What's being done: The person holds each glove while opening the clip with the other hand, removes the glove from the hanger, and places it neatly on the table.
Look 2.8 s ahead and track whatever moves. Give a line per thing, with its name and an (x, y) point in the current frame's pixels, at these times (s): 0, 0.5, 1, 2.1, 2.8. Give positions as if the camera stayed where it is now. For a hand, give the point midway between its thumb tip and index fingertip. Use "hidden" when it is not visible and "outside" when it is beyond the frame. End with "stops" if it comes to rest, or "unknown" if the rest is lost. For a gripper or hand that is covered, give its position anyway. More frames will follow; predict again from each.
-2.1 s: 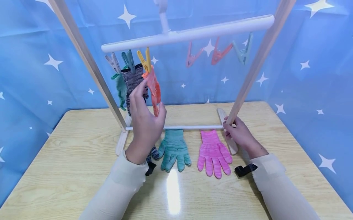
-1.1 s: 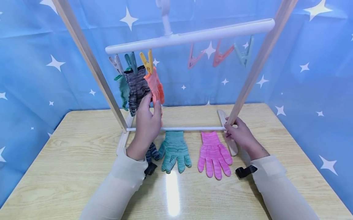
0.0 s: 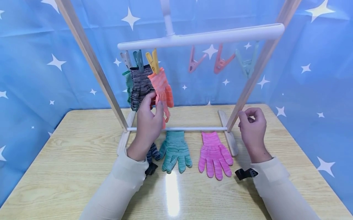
orange knit glove: (163, 92) (165, 94) (167, 96) (168, 98) hidden
right hand: (246, 113) (233, 114) (213, 106) (173, 74) unknown

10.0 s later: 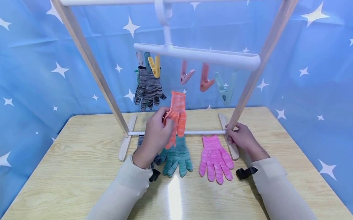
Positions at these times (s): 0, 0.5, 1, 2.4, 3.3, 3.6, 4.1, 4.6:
orange knit glove: (177, 116) (175, 120) (163, 126) (117, 146) (110, 144) (112, 140) stops
left hand: (175, 115) (172, 119) (160, 122) (111, 137) (106, 133) (108, 130) (109, 131) (110, 133)

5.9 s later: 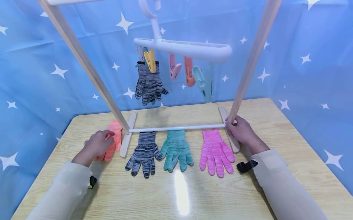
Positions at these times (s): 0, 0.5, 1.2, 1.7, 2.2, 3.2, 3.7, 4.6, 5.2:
black and gray striped glove: (149, 84) (149, 84) (149, 84) (149, 84) (149, 84) (148, 84) (148, 84) (148, 91) (144, 94)
left hand: (118, 136) (116, 131) (126, 120) (131, 109) (136, 95) (143, 82) (145, 79) (149, 88) (147, 95)

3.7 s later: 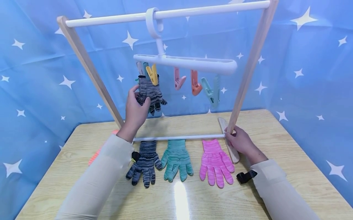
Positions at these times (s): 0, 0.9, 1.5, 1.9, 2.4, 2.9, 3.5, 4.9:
black and gray striped glove: (151, 95) (151, 101) (148, 105) (145, 108) (145, 111) (144, 113) (145, 114) (150, 118)
left hand: (147, 90) (151, 98) (149, 105) (148, 110) (147, 111) (147, 112) (150, 112) (157, 117)
right hand: (230, 132) (230, 132) (230, 132) (230, 132) (229, 132) (231, 131) (231, 126) (154, 100)

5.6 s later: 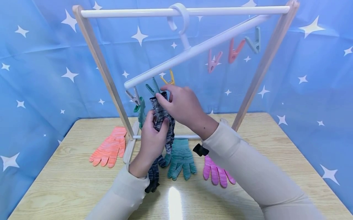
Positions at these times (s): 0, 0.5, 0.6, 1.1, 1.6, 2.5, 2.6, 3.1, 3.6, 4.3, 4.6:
black and gray striped glove: (163, 116) (164, 118) (165, 119) (168, 121) (169, 121) (169, 121) (168, 121) (170, 122) stops
left hand: (170, 115) (171, 116) (171, 116) (174, 118) (175, 119) (175, 118) (176, 118) (177, 120) stops

